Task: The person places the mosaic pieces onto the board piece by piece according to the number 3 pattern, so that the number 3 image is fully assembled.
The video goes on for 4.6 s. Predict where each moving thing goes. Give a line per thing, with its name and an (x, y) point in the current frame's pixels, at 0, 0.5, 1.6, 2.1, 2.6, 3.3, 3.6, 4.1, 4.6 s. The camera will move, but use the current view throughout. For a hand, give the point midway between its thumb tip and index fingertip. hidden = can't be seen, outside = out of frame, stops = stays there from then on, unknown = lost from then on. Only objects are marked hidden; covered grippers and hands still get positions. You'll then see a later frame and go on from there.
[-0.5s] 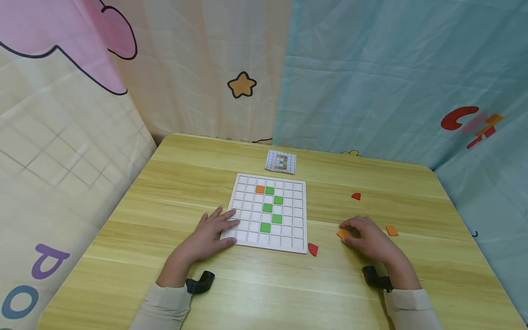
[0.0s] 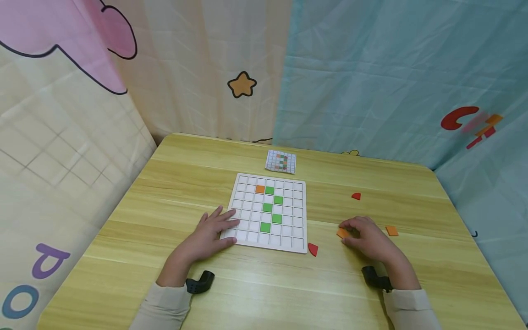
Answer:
orange square mosaic tile: (342, 234) (343, 231) (329, 221) (318, 217) (305, 213) (283, 212) (271, 214) (257, 217) (255, 221)
right hand: (340, 235) (340, 233) (327, 222) (316, 219) (302, 215) (279, 214) (268, 216) (254, 218) (251, 223)

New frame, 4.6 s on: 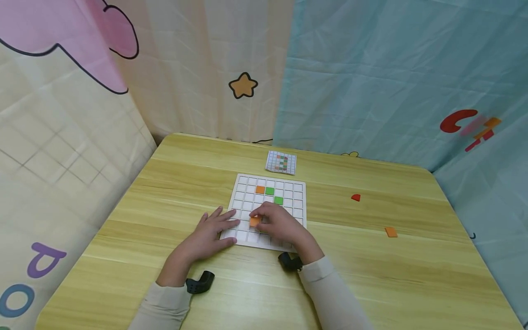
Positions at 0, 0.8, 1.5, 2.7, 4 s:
right hand: (251, 224) (250, 227) (250, 227) (288, 214) (356, 217)

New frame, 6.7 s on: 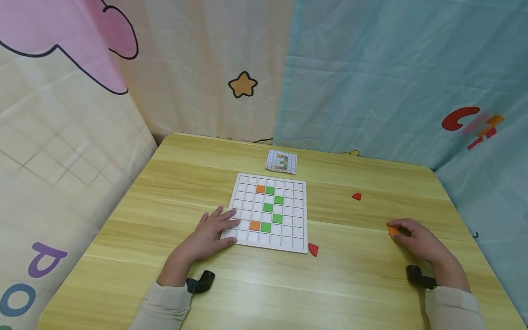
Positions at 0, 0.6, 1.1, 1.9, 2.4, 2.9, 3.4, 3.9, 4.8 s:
orange square mosaic tile: (394, 231) (393, 231) (393, 230) (393, 230) (393, 229) (381, 220) (360, 208) (340, 203) (311, 197)
right hand: (389, 232) (389, 232) (389, 231) (390, 230) (391, 231) (378, 220) (357, 208) (337, 204) (307, 198)

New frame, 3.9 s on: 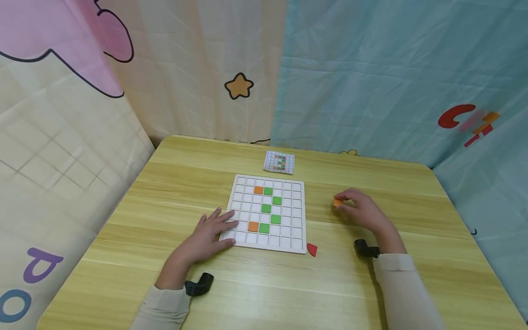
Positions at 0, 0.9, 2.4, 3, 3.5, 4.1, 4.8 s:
orange square mosaic tile: (338, 203) (309, 197) (278, 205) (276, 208) stops
right hand: (335, 203) (305, 198) (274, 207) (272, 209) (271, 209) (276, 207) (320, 200)

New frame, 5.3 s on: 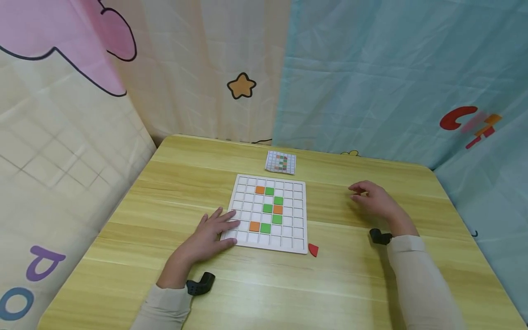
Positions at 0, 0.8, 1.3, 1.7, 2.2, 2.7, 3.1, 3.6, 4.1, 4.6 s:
red quarter-circle mosaic tile: (356, 196) (356, 197) (356, 196) (356, 196) (356, 196) (355, 196) (356, 196) (356, 196) (356, 194) (348, 189)

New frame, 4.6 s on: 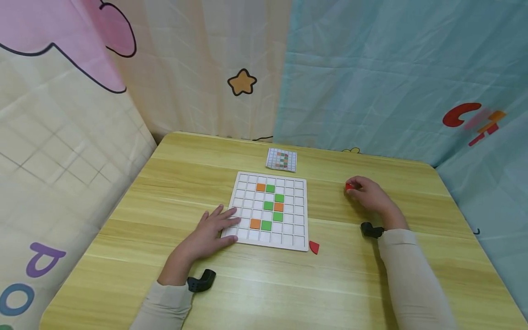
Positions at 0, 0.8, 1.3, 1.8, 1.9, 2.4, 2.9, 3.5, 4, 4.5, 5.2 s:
red quarter-circle mosaic tile: (349, 187) (323, 179) (306, 178) (293, 178) (291, 180) (285, 180) (280, 186) stops
right hand: (346, 188) (320, 181) (303, 179) (289, 180) (286, 181) (280, 184) (275, 189) stops

